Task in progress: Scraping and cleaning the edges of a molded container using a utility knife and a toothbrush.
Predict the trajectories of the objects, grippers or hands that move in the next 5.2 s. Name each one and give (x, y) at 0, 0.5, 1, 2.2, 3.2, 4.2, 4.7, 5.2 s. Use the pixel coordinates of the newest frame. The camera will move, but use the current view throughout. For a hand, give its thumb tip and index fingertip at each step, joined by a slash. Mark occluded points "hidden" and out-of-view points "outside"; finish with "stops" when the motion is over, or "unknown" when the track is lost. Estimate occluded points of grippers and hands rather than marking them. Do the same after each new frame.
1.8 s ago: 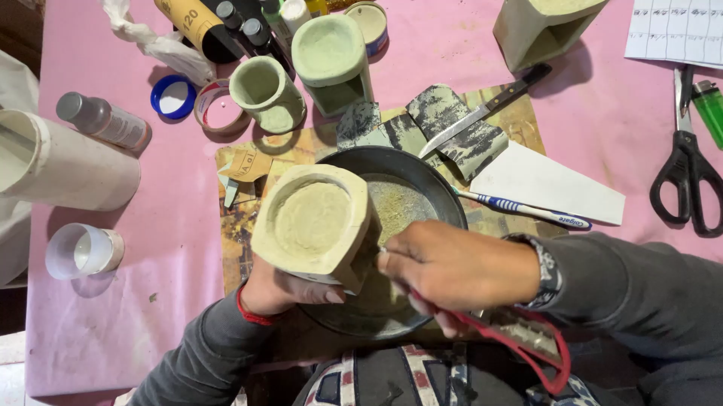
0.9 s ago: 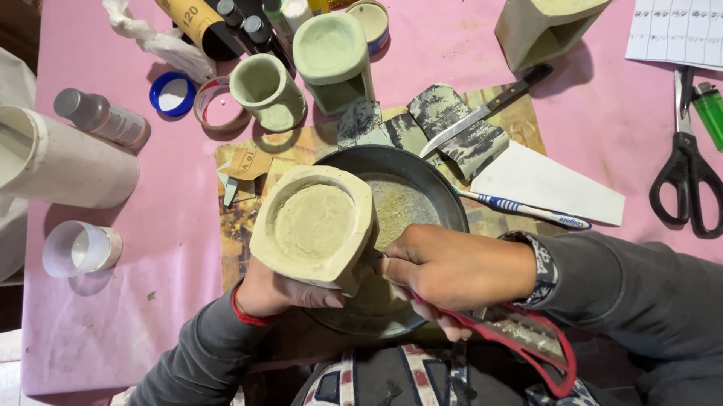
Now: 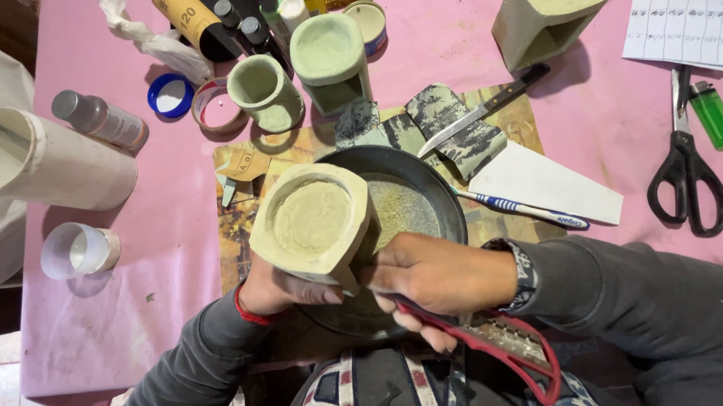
red utility knife: (463, 327) (470, 320) (482, 319) (476, 327) (478, 313) (479, 309) (479, 323) (463, 282)
left hand: (335, 301)/(323, 204) (340, 313)/(334, 210) (327, 304)/(316, 214) (341, 308)/(330, 221) (329, 305)/(315, 214) (327, 313)/(324, 226) (335, 312)/(332, 218) (286, 274)/(311, 187)
right hand: (363, 272)/(399, 311) (387, 271)/(406, 301) (378, 255)/(420, 291) (378, 263)/(409, 299) (382, 250)/(418, 285) (378, 253)/(411, 286) (379, 271)/(412, 307) (405, 276)/(432, 286)

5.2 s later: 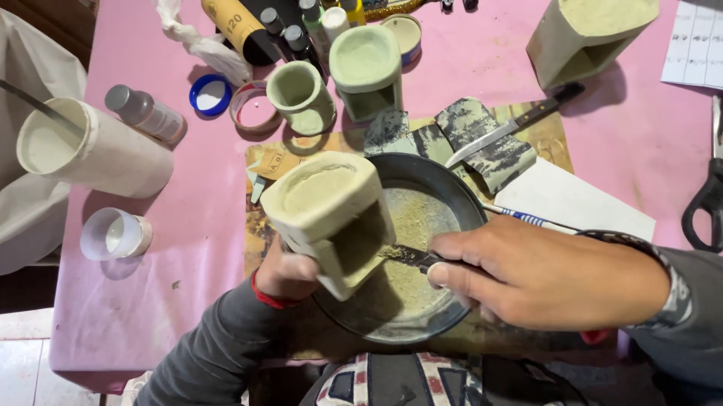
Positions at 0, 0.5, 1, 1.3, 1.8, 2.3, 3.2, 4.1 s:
pale square molded container with side opening: (330, 220) (347, 209) (336, 199) (328, 195) (328, 194) (336, 196) (333, 196) (344, 206)
red utility knife: (486, 289) (499, 278) (496, 250) (485, 243) (458, 269) (465, 299) (467, 307) (457, 318)
left hand: (310, 269)/(336, 186) (370, 260)/(303, 177) (283, 204)/(341, 174) (262, 186)/(339, 157) (264, 199)/(325, 164) (288, 215)/(336, 176) (320, 248)/(329, 184) (333, 266)/(337, 191)
right hand: (427, 278)/(453, 291) (470, 267)/(452, 256) (465, 247)/(490, 229) (446, 249)/(472, 233) (421, 246)/(453, 272) (424, 277)/(436, 290) (409, 250)/(421, 265) (408, 257)/(388, 265)

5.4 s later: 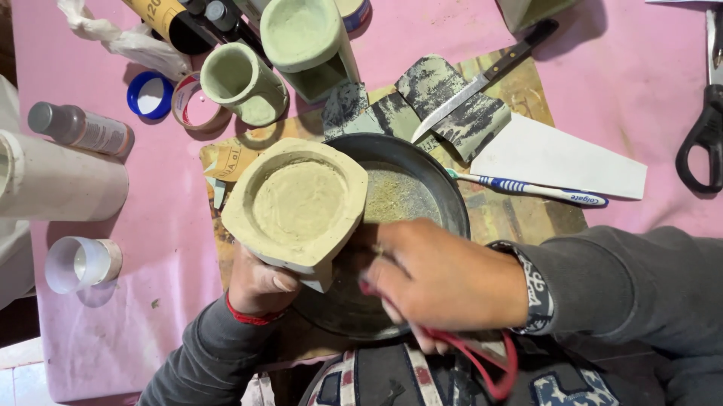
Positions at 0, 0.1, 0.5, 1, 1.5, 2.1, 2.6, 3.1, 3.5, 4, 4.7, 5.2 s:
pale square molded container with side opening: (296, 210) (292, 210) (295, 207) (296, 211) (294, 210) (297, 205) (290, 209) (286, 206) (290, 204) (275, 197) (319, 205) (290, 202)
red utility knife: (426, 323) (418, 315) (423, 306) (420, 313) (423, 324) (416, 312) (419, 306) (424, 306) (416, 320) (438, 294) (462, 282) (460, 267)
left hand: (289, 284)/(299, 197) (289, 283)/(298, 196) (289, 281)/(294, 188) (290, 280)/(287, 189) (292, 287)/(299, 196) (289, 271)/(289, 182) (290, 281)/(291, 185) (273, 275)/(285, 186) (280, 271)/(285, 185) (233, 243)/(269, 169) (330, 265)/(295, 164) (207, 191)/(282, 157)
right hand: (370, 271)/(374, 287) (366, 267)/(361, 279) (374, 250)/(346, 243) (372, 255)/(351, 257) (360, 275)/(361, 282) (371, 257)/(376, 270) (373, 248)/(357, 248) (372, 249)/(378, 256) (360, 268)/(357, 277) (382, 268)/(393, 261) (444, 269)/(428, 244) (466, 267)/(462, 247)

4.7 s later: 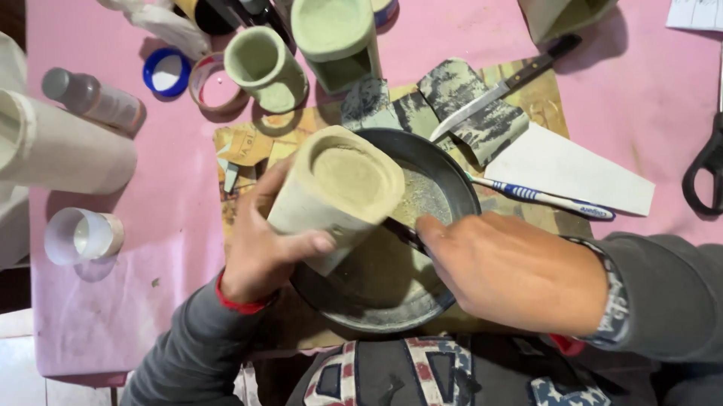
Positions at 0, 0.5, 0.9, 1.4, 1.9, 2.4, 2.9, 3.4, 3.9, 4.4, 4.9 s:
pale square molded container with side opening: (336, 195) (304, 191) (310, 189) (316, 176) (328, 195) (319, 182) (307, 181) stops
red utility knife: (472, 282) (473, 266) (465, 273) (459, 215) (449, 259) (432, 261) (434, 248) (433, 252) (431, 258) (430, 263) (423, 259)
left hand: (344, 255)/(314, 152) (224, 173)/(299, 145) (237, 174)/(304, 149) (279, 187)/(306, 150) (309, 201)/(323, 156) (286, 182)/(318, 159) (275, 184)/(306, 150) (280, 183)/(314, 156) (278, 184)/(309, 154) stops
right hand: (455, 267)/(439, 242) (479, 266)/(476, 247) (403, 245)/(413, 240) (413, 208)/(410, 181) (412, 235)/(407, 217) (406, 240)/(406, 224) (397, 224)/(405, 214) (402, 228)/(403, 220) (398, 242)/(394, 219) (398, 245)/(395, 226) (396, 241)/(396, 225)

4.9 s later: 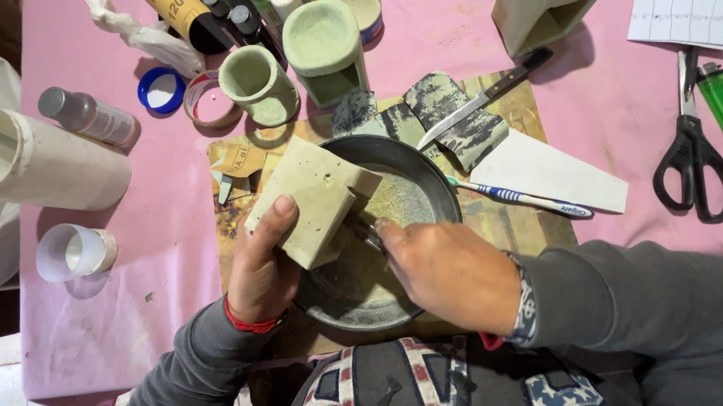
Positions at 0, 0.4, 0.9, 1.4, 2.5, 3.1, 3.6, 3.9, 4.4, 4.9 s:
pale square molded container with side opening: (312, 202) (308, 199) (313, 205) (305, 200) (314, 201) (314, 198) (317, 198) (320, 199) (323, 204) (326, 197)
red utility knife: (425, 274) (427, 263) (416, 291) (422, 275) (425, 278) (448, 261) (428, 259) (415, 293) (422, 272) (420, 278)
left hand: (282, 201)/(308, 170) (279, 203)/(306, 171) (283, 201)/(312, 173) (275, 203)/(303, 171) (284, 202)/(312, 172) (255, 192)/(292, 169) (278, 200)/(311, 171) (280, 201)/(310, 174) (287, 202)/(317, 175) (294, 201)/(324, 179)
right hand: (398, 257)/(397, 241) (398, 249)/(392, 220) (386, 271)/(381, 251) (389, 259)/(385, 236) (380, 247)/(387, 243) (423, 273)/(426, 245) (401, 256)/(367, 203) (385, 289)/(351, 237) (390, 261)/(369, 222) (397, 268)/(368, 225)

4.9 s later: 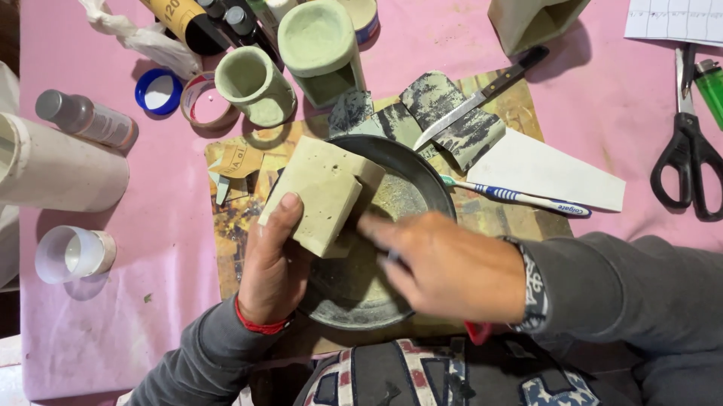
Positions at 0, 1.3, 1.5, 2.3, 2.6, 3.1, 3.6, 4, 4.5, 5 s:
red utility knife: (416, 275) (416, 275) (413, 279) (412, 276) (415, 263) (412, 289) (410, 294) (409, 291) (413, 268) (412, 284)
left hand: (288, 200)/(319, 178) (280, 200)/(314, 173) (282, 200)/(314, 174) (278, 200)/(311, 175) (277, 199)/(310, 174) (281, 200)/(315, 176) (272, 195)/(305, 169) (275, 197)/(308, 171) (281, 199)/(314, 172) (288, 199)/(318, 177)
right hand: (393, 266)/(364, 223) (388, 267)/(364, 224) (384, 273)/(355, 226) (380, 265)/(358, 221) (383, 250)/(363, 213) (383, 283)/(352, 238) (380, 286)/(349, 235) (378, 283)/(348, 242) (386, 254)/(368, 213) (384, 277)/(358, 234)

